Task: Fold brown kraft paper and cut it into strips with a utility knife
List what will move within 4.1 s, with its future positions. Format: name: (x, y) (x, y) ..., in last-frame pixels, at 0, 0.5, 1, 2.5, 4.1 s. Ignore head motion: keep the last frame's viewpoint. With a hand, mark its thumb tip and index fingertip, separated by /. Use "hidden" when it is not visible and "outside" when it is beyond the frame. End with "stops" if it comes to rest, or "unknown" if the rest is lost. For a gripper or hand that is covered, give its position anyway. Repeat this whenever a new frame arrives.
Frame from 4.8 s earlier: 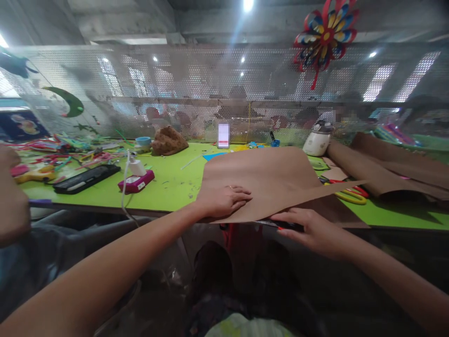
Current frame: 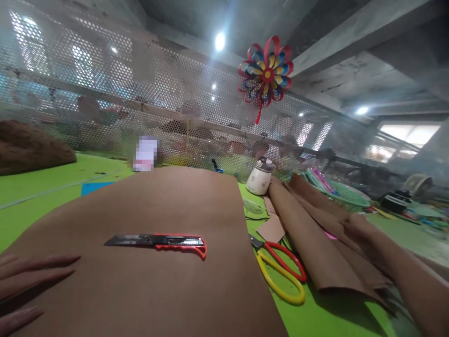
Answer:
brown kraft paper sheet: (154, 253) (154, 253) (154, 253) (145, 292) (162, 254)
right hand: (338, 207)/(338, 202) (328, 209)/(329, 206) unknown

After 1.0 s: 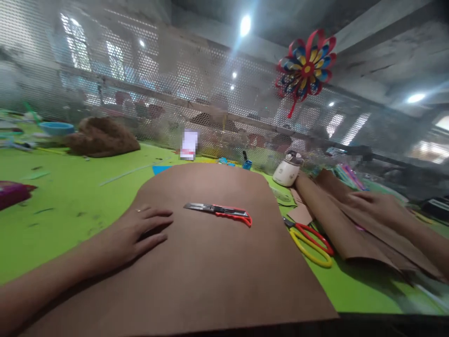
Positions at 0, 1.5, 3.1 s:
brown kraft paper sheet: (207, 243) (205, 244) (210, 224)
left hand: (165, 235)/(175, 222) (138, 309)/(168, 249) unknown

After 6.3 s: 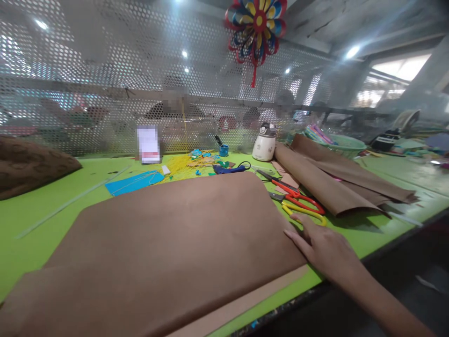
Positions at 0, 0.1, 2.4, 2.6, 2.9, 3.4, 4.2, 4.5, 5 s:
brown kraft paper sheet: (172, 248) (170, 250) (185, 242) (185, 243) (187, 250) (198, 247) (189, 265) (195, 253) (191, 267)
right hand: (289, 231)/(292, 219) (290, 230)/(291, 220) (295, 233)/(289, 234) (296, 233)/(289, 233) (298, 234)/(290, 234) (295, 235)/(293, 233) unknown

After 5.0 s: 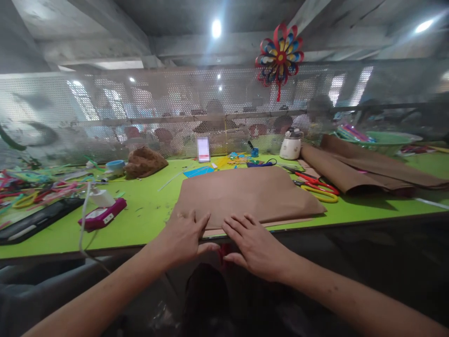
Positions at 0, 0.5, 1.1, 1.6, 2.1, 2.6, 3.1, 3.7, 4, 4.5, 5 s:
brown kraft paper sheet: (239, 198) (236, 198) (236, 200) (236, 200) (241, 203) (230, 200) (231, 197) (228, 200) (229, 198) (234, 199) (235, 197)
red and black utility knife: (298, 174) (298, 174) (298, 174) (298, 174) (298, 174) (298, 174) (297, 171) (306, 184) (332, 200) (351, 218) (355, 219)
left hand: (216, 246)/(210, 216) (237, 255)/(231, 223) (246, 259)/(232, 227) (236, 254)/(221, 227) (188, 261)/(174, 237) (235, 234)/(232, 219) (249, 218)/(241, 223) (269, 198)/(257, 196) (262, 193)/(255, 195) (264, 198)/(260, 195) (289, 210)/(289, 208)
right hand: (222, 261)/(220, 228) (234, 260)/(223, 227) (283, 247)/(270, 220) (326, 241)/(320, 216) (330, 244)/(323, 219) (316, 237)/(309, 218) (291, 171)/(292, 167) (314, 189)/(310, 187) (332, 203)/(323, 200) (360, 224)/(345, 219) (362, 225)/(347, 218)

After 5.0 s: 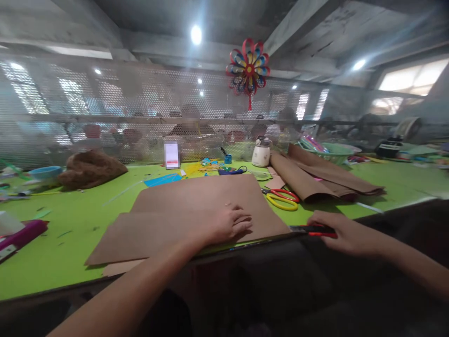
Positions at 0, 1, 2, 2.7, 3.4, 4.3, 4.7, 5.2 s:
red and black utility knife: (313, 230) (314, 234) (308, 240) (287, 241) (291, 245) (288, 245) (286, 249) (271, 251)
left hand: (252, 226)/(253, 223) (252, 234)/(258, 224) (254, 235)/(258, 225) (253, 232)/(259, 225) (262, 233)/(266, 228) (217, 249)/(226, 238) stops
right hand: (318, 238)/(306, 230) (317, 242)/(302, 230) (310, 248)/(296, 236) (287, 249)/(280, 242) (289, 253)/(278, 242) (290, 254)/(276, 242) (287, 257)/(272, 244) (269, 260)/(253, 248)

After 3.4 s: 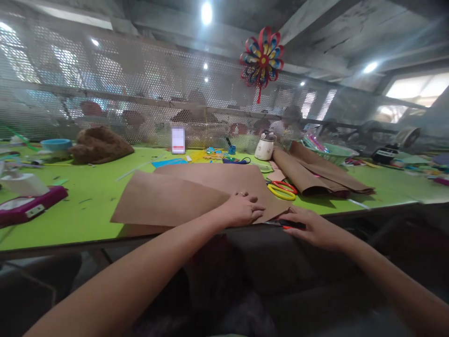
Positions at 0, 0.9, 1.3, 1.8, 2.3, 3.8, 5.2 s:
red and black utility knife: (286, 225) (284, 225) (282, 227) (270, 227) (257, 229) (240, 237) (229, 238)
left hand: (262, 214)/(265, 211) (223, 223)/(230, 216) (223, 222)/(230, 215) (223, 223)/(230, 216) (224, 222)/(230, 217) (221, 223)/(229, 222) (186, 223)/(196, 216)
right hand: (284, 230)/(275, 222) (285, 231)/(274, 223) (283, 233)/(270, 223) (268, 233)/(254, 224) (257, 237)/(246, 228) (242, 245)/(231, 237) (231, 246)/(223, 238)

